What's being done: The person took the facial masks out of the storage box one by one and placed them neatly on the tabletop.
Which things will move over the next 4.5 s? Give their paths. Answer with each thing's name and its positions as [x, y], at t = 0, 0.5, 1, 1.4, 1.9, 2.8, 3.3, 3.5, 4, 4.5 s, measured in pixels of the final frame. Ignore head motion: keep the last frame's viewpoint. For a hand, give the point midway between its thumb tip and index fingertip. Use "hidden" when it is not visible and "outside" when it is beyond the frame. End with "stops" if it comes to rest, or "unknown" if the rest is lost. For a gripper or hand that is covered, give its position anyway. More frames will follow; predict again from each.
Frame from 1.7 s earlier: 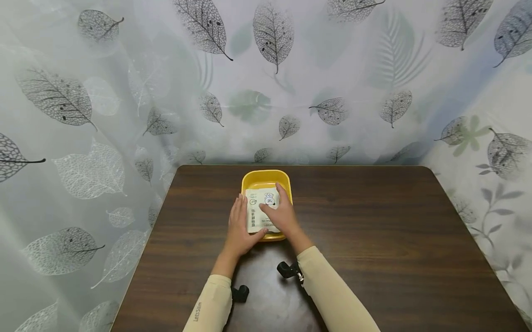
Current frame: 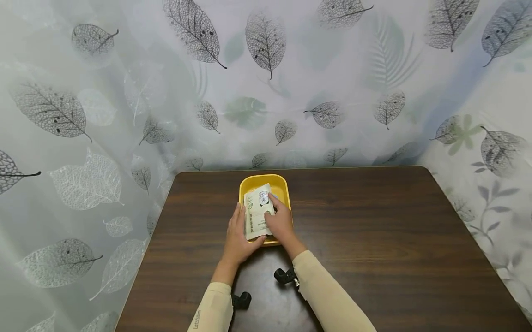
cream facial mask packet: [259, 211] [280, 189] [303, 180] [313, 187] [310, 204] stops
right hand: [269, 202] [292, 182] [319, 174] [329, 180] [322, 198] [322, 205] [323, 204] [326, 199] [331, 179] [299, 173]

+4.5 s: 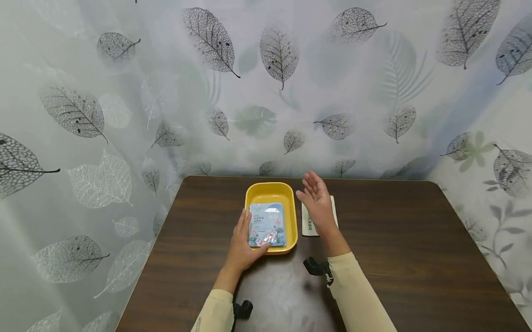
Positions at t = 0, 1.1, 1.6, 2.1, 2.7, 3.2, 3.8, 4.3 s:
blue floral facial mask packet: [268, 225] [265, 224] [265, 223] [265, 221] [266, 218] [268, 216] [281, 196] [310, 180]
right hand: [307, 181] [276, 207] [278, 206] [272, 209] [268, 210] [274, 208] [289, 190] [320, 171]

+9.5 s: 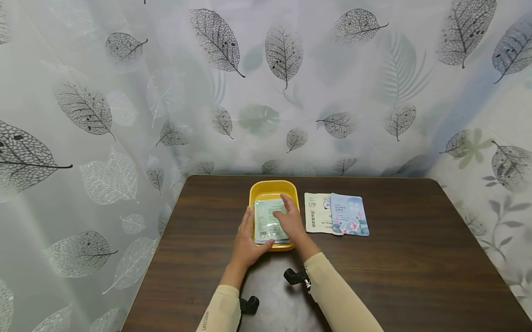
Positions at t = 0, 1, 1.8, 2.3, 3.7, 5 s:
pale green facial mask packet: [270, 219] [268, 218] [268, 216] [278, 202] [366, 204] [372, 215]
right hand: [280, 202] [273, 211] [275, 205] [282, 195] [378, 193] [387, 215]

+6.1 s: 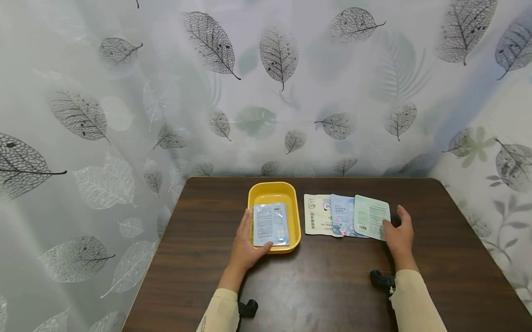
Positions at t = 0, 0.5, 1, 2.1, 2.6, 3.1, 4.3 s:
right hand: [396, 211] [378, 191] [328, 183] [280, 208] [280, 207] [271, 213] [275, 205]

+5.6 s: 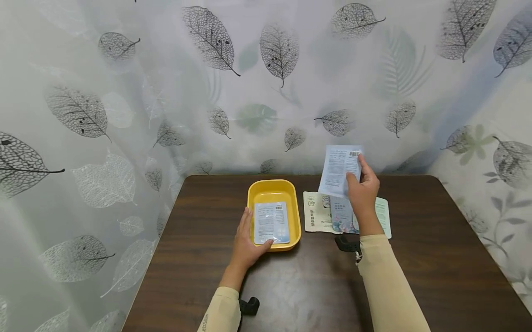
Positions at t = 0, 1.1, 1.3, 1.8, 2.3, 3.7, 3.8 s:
pale blue facial mask packet with barcode: [341, 171] [394, 213] [392, 216] [392, 219] [385, 219] stops
right hand: [359, 162] [411, 204] [410, 213] [409, 222] [409, 223] [396, 177] [389, 173]

